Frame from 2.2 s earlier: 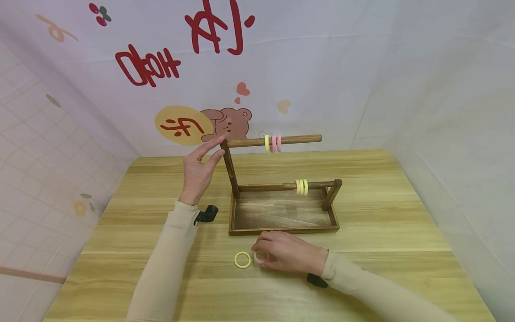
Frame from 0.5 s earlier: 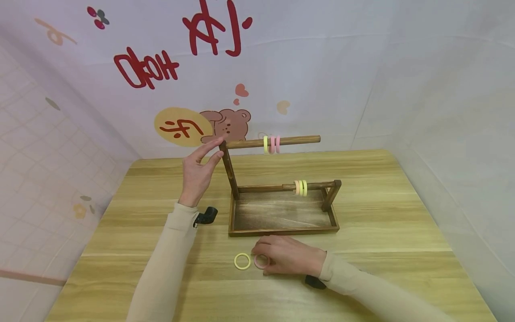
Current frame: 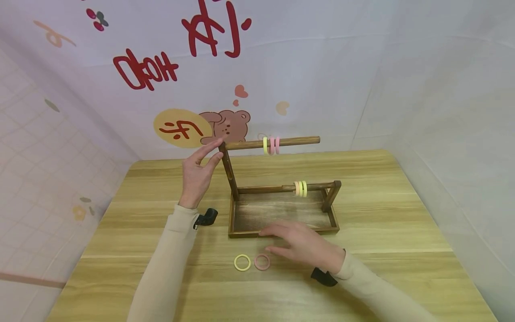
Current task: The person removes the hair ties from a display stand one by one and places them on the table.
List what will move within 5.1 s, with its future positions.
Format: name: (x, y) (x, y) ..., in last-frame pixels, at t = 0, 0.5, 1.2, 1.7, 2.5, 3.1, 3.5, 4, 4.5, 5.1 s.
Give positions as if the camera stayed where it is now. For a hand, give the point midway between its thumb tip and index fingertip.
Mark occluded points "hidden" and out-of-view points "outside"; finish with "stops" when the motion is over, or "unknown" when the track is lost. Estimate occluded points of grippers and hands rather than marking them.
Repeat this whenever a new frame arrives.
pink hair tie: (278, 146) (278, 146) (278, 146) (278, 146) (278, 146) (277, 145) (278, 145) (278, 145) (282, 143) (288, 142)
right hand: (263, 244) (277, 207) (291, 158) (284, 147) (279, 146) (276, 147) (276, 147) (278, 146) (282, 144) (287, 141)

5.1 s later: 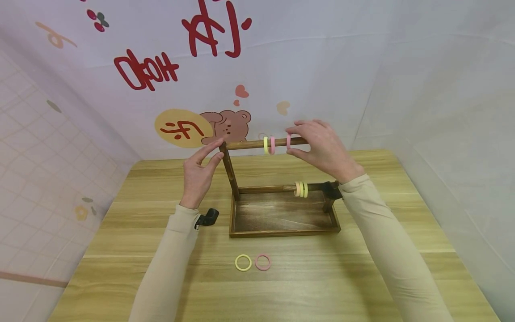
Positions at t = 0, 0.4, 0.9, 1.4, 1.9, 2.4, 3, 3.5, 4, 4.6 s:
pink hair tie: (289, 142) (292, 141) (297, 140) (301, 139) (305, 139) (309, 138) (315, 138) (318, 138) (324, 138) (328, 143)
right hand: (288, 141) (292, 141) (296, 141) (301, 140) (305, 140) (309, 139) (316, 139) (318, 139) (325, 138) (330, 143)

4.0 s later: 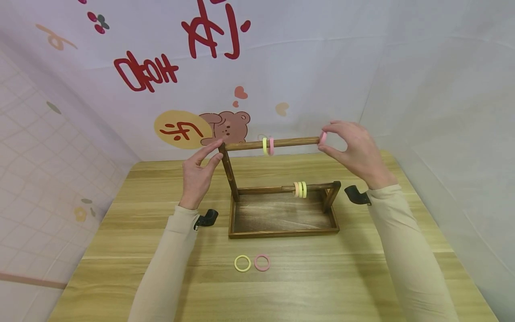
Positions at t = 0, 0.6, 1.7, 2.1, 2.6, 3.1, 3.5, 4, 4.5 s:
pink hair tie: (323, 139) (326, 144) (320, 168) (317, 177) (311, 190) (305, 206) (301, 217) (294, 229) (289, 239)
right hand: (324, 139) (329, 144) (322, 168) (318, 177) (311, 191) (305, 207) (301, 219) (292, 233) (289, 242)

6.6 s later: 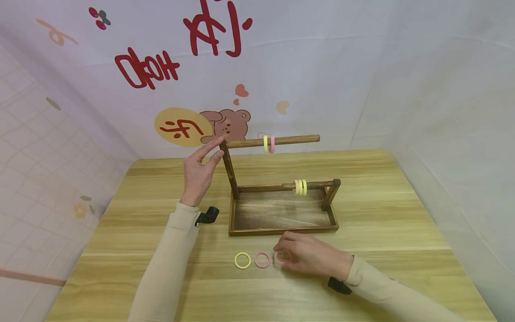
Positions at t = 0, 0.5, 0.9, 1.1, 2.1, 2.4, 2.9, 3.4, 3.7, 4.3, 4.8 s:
right hand: (280, 260) (278, 262) (278, 262) (278, 262) (278, 263) (278, 263) (278, 261) (279, 242) (279, 231) (287, 199) (288, 174)

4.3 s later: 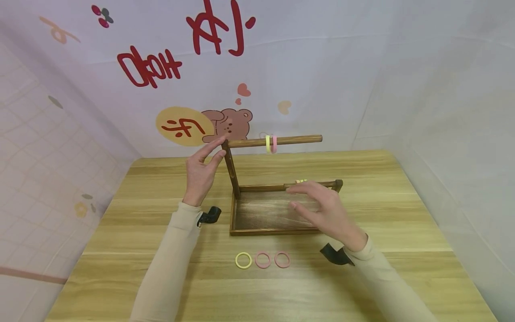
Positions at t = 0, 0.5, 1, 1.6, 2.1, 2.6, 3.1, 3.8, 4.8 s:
right hand: (289, 199) (290, 174) (287, 157) (283, 146) (276, 146) (274, 146) (273, 145) (274, 144) (282, 140)

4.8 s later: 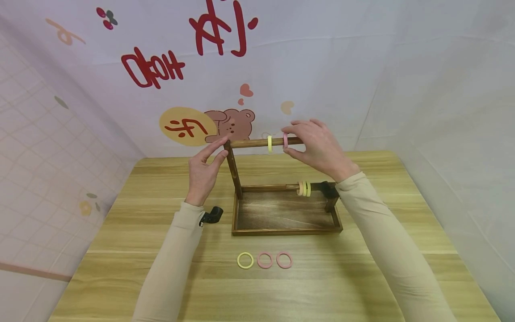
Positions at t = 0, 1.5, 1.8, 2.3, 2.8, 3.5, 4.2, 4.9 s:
pink hair tie: (286, 140) (300, 139) (303, 139) (308, 138) (314, 137) (324, 136) (329, 138) (328, 148)
right hand: (284, 140) (299, 138) (302, 138) (308, 138) (314, 136) (324, 135) (330, 137) (330, 148)

